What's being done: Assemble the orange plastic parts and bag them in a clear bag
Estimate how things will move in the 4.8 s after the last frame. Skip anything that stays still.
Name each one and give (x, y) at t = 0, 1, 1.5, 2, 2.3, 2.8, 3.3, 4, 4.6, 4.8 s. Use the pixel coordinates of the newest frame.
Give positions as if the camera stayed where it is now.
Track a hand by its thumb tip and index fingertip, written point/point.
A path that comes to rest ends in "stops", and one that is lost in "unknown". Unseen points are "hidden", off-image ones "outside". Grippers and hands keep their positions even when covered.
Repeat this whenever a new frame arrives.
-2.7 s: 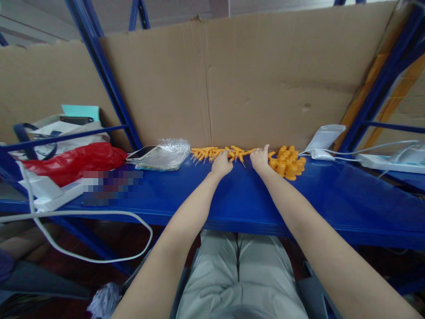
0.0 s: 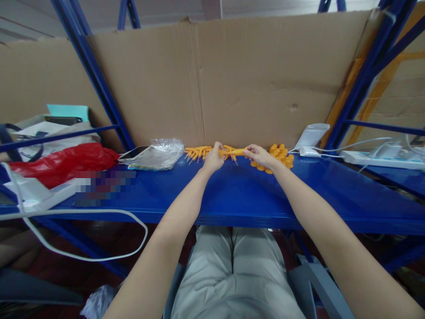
orange T-handle corkscrew: (225, 152) (225, 153) (228, 149) (228, 149) (227, 150) (233, 154) (234, 154) (227, 153) (229, 158) (230, 158)
left hand: (224, 156)/(224, 149) (223, 156)/(225, 151) (224, 153)/(228, 145) (223, 154)/(227, 147) (222, 155)/(224, 147) (227, 155)/(231, 151) (229, 159)/(232, 153) (223, 157)/(225, 152) (228, 162)/(227, 158) (227, 163)/(227, 159)
right hand: (240, 151)/(245, 152) (241, 157)/(242, 152) (241, 153)/(238, 149) (241, 152)/(237, 149) (238, 153)/(235, 149) (239, 160)/(241, 158) (246, 155)/(246, 155) (239, 157)/(236, 153) (245, 154)/(241, 153) (246, 154)/(241, 152)

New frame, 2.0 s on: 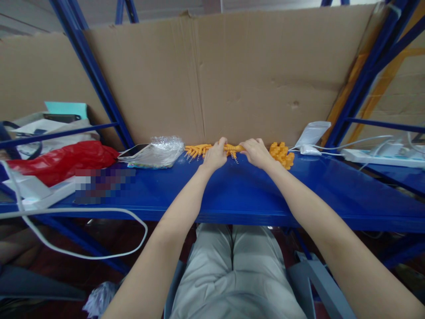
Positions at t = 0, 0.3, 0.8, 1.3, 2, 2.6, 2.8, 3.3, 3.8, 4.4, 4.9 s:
orange T-handle corkscrew: (228, 147) (227, 148) (233, 152) (234, 152) (227, 151) (229, 156) (230, 156) (230, 155) (230, 156) (229, 159) (228, 160)
left hand: (223, 152)/(227, 144) (222, 153)/(224, 145) (227, 153)/(231, 149) (229, 157)/(232, 151) (223, 155)/(225, 150) (228, 160)/(227, 156) (227, 161)/(227, 157) (227, 159)/(228, 158) (227, 161)/(228, 160) (230, 166)/(230, 164) (229, 166)/(227, 166)
right hand: (241, 150)/(237, 147) (238, 151)/(236, 147) (239, 158)/(241, 156) (246, 153)/(246, 153) (239, 155)/(236, 151) (245, 152)/(241, 151) (246, 151)/(241, 150) (246, 150)/(239, 148) stops

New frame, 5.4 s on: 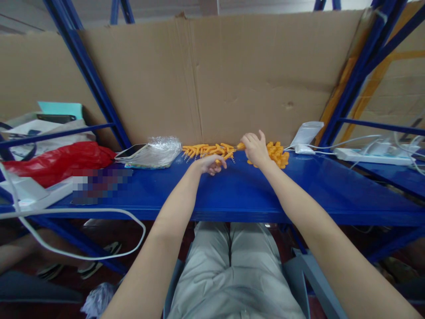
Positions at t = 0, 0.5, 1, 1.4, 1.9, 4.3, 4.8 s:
orange T-handle corkscrew: (224, 159) (221, 154) (224, 157) (223, 159) (222, 144) hidden hidden
orange flared plastic sleeve: (242, 146) (246, 154) (244, 153) (251, 150) stops
left hand: (225, 164)/(224, 167) (220, 157)/(220, 155) (220, 157)/(224, 153) (217, 159)/(225, 151) (219, 157)/(220, 144) (221, 166)/(220, 157) (221, 166)/(219, 157)
right hand: (247, 144)/(240, 143) (241, 157)/(242, 155) (241, 153)/(237, 154) (230, 163)/(228, 162) (229, 153)/(225, 152) unknown

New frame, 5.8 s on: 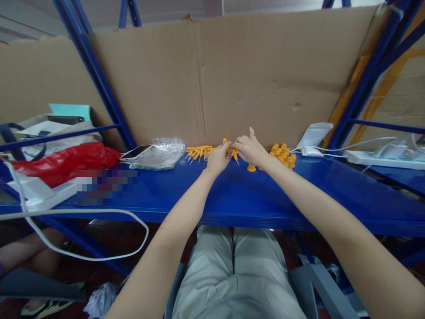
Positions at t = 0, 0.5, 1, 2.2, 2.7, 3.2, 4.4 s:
orange T-handle corkscrew: (226, 144) (227, 143) (228, 146) (236, 148) (236, 147) (236, 146) (241, 145)
orange flared plastic sleeve: (239, 144) (244, 144) (243, 146) (254, 148) (254, 149) (255, 147) (251, 155)
left hand: (229, 152)/(232, 143) (224, 149)/(227, 139) (224, 151)/(226, 141) (237, 149)/(235, 133) (236, 150)/(235, 135) (237, 149)/(234, 134) (236, 151)/(246, 140)
right hand: (238, 148)/(228, 148) (247, 143)/(246, 142) (244, 144)/(246, 145) (262, 141)/(262, 149) (250, 140)/(255, 150) (262, 141)/(262, 148) (247, 163)/(254, 163)

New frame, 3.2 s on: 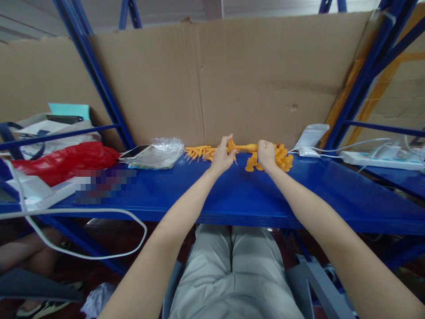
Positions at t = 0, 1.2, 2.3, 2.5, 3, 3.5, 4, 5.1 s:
orange flared plastic sleeve: (253, 147) (249, 156) (249, 153) (249, 154) (249, 154) (248, 152) (249, 152) (244, 151)
left hand: (235, 149)/(233, 134) (234, 151)/(244, 140) (233, 153)/(235, 138) (234, 156)/(234, 142) (234, 152)/(241, 141) (235, 150)/(239, 137) (235, 153)/(234, 140) (227, 152)/(230, 140)
right hand: (260, 142)/(259, 148) (245, 163)/(251, 163) (250, 154)/(250, 154) (250, 155)/(250, 155) (246, 155)/(247, 156) (247, 152)/(249, 153) (249, 153)/(249, 154) (243, 153)/(242, 150)

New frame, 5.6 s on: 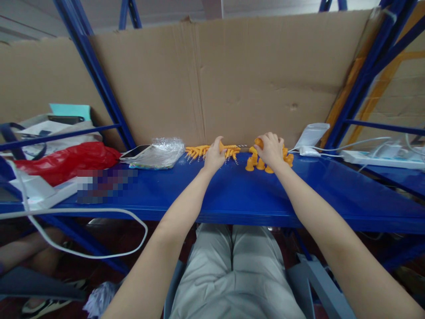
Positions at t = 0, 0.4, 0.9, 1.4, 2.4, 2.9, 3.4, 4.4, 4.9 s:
orange T-handle corkscrew: (227, 147) (225, 145) (224, 146) (224, 146) (229, 149) (226, 159) (226, 157) (223, 142) (224, 146)
orange flared plastic sleeve: (259, 143) (257, 144) (247, 155) (249, 158) stops
left hand: (223, 150)/(224, 137) (222, 149)/(220, 136) (222, 149)/(220, 136) (223, 150)/(221, 137) (225, 154)/(228, 140) (223, 157)/(227, 153) (220, 151)/(222, 146) (214, 150)/(211, 143) (215, 151)/(214, 144)
right hand: (257, 144)/(256, 140) (255, 144)/(253, 140) (243, 156)/(241, 154) (249, 159)/(245, 156) (240, 158)/(233, 154) (229, 172)/(223, 172) (227, 173)/(223, 169) (223, 153)/(221, 149) (248, 148)/(250, 145)

